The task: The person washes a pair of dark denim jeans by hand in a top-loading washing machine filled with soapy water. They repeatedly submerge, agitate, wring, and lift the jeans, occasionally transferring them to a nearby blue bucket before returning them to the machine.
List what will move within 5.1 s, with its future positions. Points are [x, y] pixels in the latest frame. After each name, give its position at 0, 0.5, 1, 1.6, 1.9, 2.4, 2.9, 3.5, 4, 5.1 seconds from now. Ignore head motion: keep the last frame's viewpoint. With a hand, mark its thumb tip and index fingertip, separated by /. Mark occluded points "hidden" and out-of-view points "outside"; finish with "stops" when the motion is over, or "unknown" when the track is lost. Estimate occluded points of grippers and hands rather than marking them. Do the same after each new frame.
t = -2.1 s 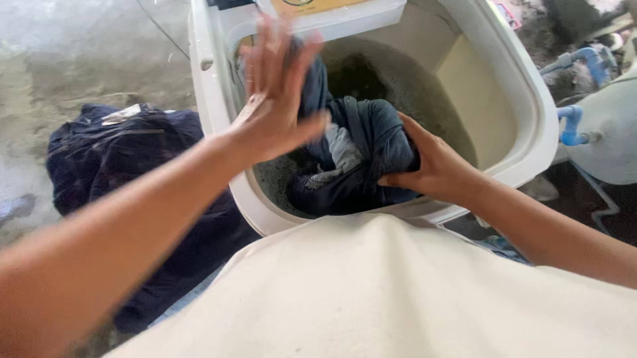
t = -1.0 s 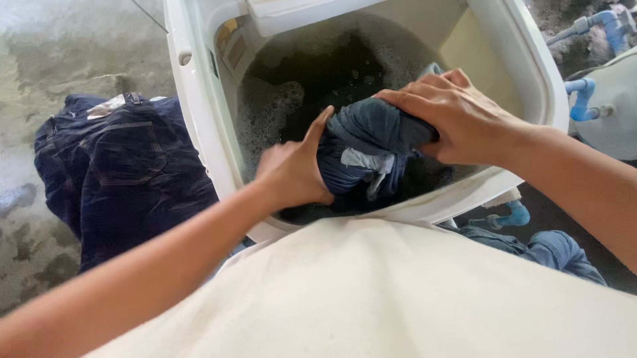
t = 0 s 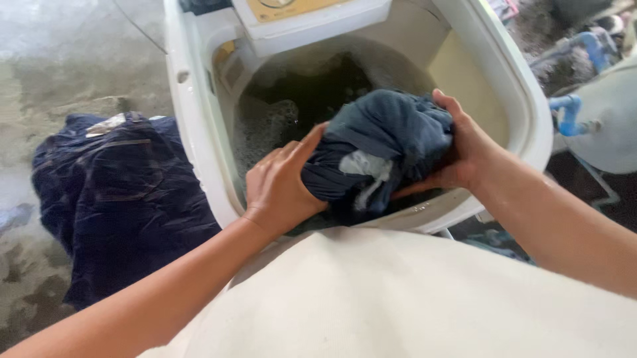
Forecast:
blue denim jeans with pale pocket lining: [376, 151] [372, 135] [361, 139] [371, 141] [367, 153] [325, 163] [345, 149] [349, 136] [352, 136] [340, 111]
left hand: [323, 201]/[321, 123] [328, 193]/[312, 114] [324, 180]/[319, 145] [328, 190]/[327, 196] [311, 198]/[306, 199] [283, 148]/[293, 138] [303, 131]/[311, 125] [318, 140]/[328, 122] [314, 142]/[322, 113] [293, 116]/[304, 84]
right hand: [433, 90]/[400, 121] [427, 88]/[385, 79] [423, 97]/[383, 90] [410, 82]/[395, 86] [399, 129]/[400, 109] [350, 205]/[322, 176] [329, 203]/[325, 183] [336, 185]/[340, 166] [344, 193]/[332, 163] [355, 188]/[339, 161]

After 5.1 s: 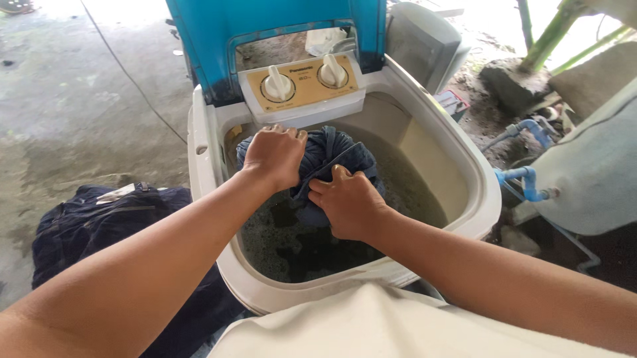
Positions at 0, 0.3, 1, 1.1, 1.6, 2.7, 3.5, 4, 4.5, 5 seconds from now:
blue denim jeans with pale pocket lining: [323, 161] [322, 171] [370, 155] [384, 153] [422, 182] [549, 333] [497, 341] [490, 330] [476, 335] [469, 335]
left hand: [288, 167]/[296, 143] [288, 173]/[296, 156] [335, 156]/[344, 133] [350, 155]/[360, 131] [394, 188]/[406, 146] [502, 290]/[532, 262] [450, 308]/[488, 283] [442, 301]/[488, 282] [426, 301]/[476, 290] [424, 296]/[477, 291]
right hand: [339, 220]/[325, 199] [324, 230]/[314, 211] [372, 236]/[357, 194] [396, 232]/[376, 193] [437, 247]/[430, 221] outside outside [553, 315]/[551, 315] [539, 325]/[534, 319] [538, 329]/[534, 324]

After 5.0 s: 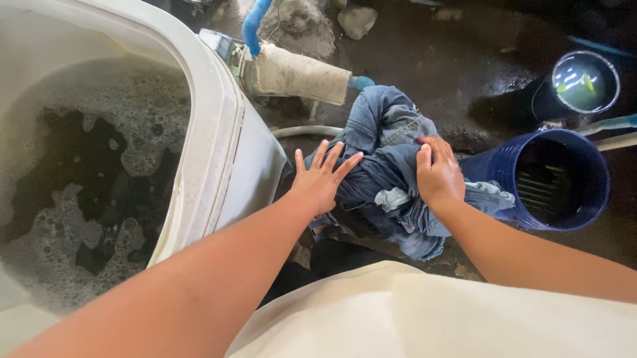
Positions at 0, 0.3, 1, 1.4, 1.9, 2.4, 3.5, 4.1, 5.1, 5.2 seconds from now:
blue denim jeans with pale pocket lining: [388, 179] [388, 183] [400, 165] [400, 160] [370, 167] stops
dark denim jeans: hidden hidden hidden hidden hidden hidden hidden hidden [188, 245] [157, 257]
left hand: [323, 197]/[361, 152] [330, 208]/[351, 155] [342, 171]/[358, 135] [325, 181]/[355, 138] [349, 176]/[338, 126] [232, 176]/[218, 143] [140, 279]/[137, 264] [156, 256]/[157, 250] [181, 269]/[167, 256] [155, 249]/[141, 239]
right hand: [426, 146]/[422, 140] [426, 152]/[428, 144] [413, 135]/[436, 118] [415, 132]/[435, 120] [415, 143]/[431, 122] [344, 122]/[345, 92] [153, 262]/[152, 254] [248, 193]/[258, 179] [111, 243]/[113, 235] [87, 254]/[89, 246]

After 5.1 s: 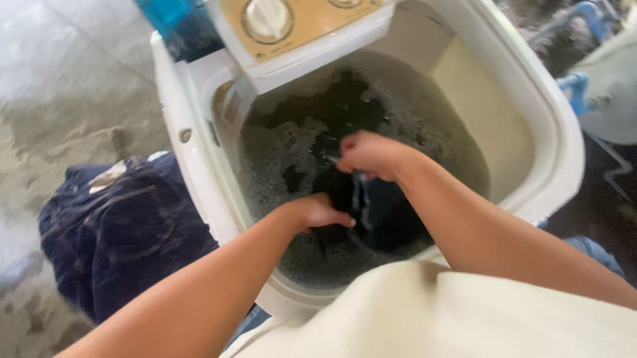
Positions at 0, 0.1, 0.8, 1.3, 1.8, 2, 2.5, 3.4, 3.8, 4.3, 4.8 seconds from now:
dark denim jeans: [378, 214] [363, 206] [344, 193] [338, 171] [329, 171] [333, 174] [338, 185] [385, 170] [390, 191] [348, 178] [338, 174]
left hand: [353, 225]/[328, 202] [365, 199]/[336, 179] [331, 137]/[327, 161] [315, 98]/[307, 122] [277, 98]/[276, 133] [270, 116]/[272, 135] [300, 149]/[307, 152] [290, 169]/[296, 182] [345, 230]/[326, 213] [315, 156]/[312, 169] [340, 200]/[317, 176]
right hand: [343, 171]/[347, 166] [335, 167]/[340, 163] [332, 122]/[327, 144] [348, 158]/[345, 153] [341, 168]/[352, 169] [344, 174]/[357, 178] [340, 175]/[352, 170] [517, 110]/[506, 114] [464, 109]/[446, 113] [377, 103]/[370, 106] [353, 181]/[356, 162]

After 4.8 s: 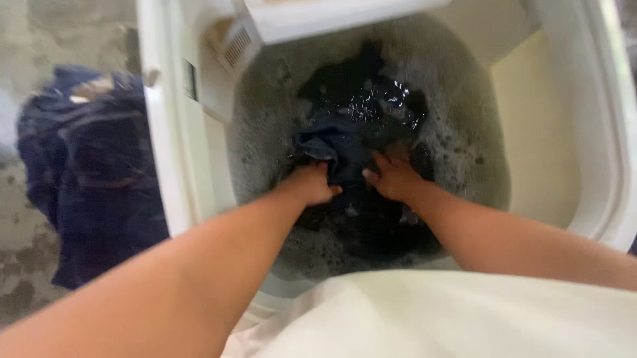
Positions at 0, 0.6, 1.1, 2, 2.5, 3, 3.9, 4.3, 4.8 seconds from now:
dark denim jeans: [350, 159] [358, 173] [361, 174] [391, 162] [369, 133] [372, 154] [403, 191] [382, 194] [365, 203]
left hand: [342, 192]/[325, 155] [351, 178]/[332, 172] [320, 198]/[293, 152] [345, 94]/[337, 93] [358, 214]/[354, 184] [379, 258]/[369, 241] [396, 198]/[372, 198] [340, 238]/[341, 231] [294, 225]/[296, 198]
right hand: [364, 172]/[376, 149] [393, 148]/[430, 132] [401, 166]/[425, 161] [461, 70]/[483, 54] [393, 184]/[390, 152] [398, 158]/[402, 176] [367, 286]/[373, 270] [428, 184]/[438, 167] [397, 214]/[411, 194]

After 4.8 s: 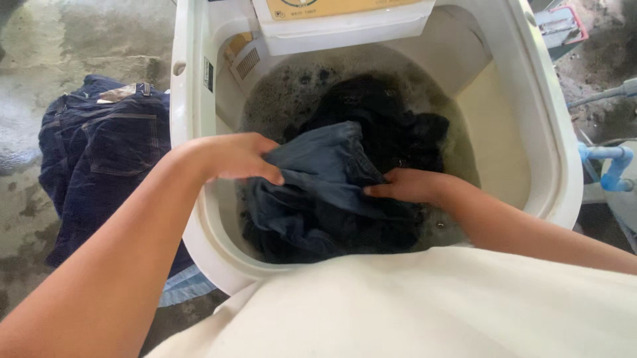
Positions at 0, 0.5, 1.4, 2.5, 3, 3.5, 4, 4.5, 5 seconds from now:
dark denim jeans: [338, 179] [347, 167] [343, 192] [334, 161] [322, 156] [321, 159] [315, 165] [319, 162] [330, 163]
left hand: [276, 182]/[280, 168] [323, 175]/[315, 191] [353, 204]/[339, 185] [310, 92]/[302, 105] [281, 90]/[265, 95] [282, 102]/[271, 97] [279, 115]/[265, 116] [281, 109]/[273, 112] [306, 127]/[299, 138]
right hand: [366, 192]/[381, 183] [350, 219]/[353, 210] [356, 191]/[357, 179] [403, 133]/[394, 141] [392, 123]/[382, 128] [387, 127]/[370, 132] [409, 121]/[391, 126] [407, 114]/[386, 120] [416, 133]/[400, 141]

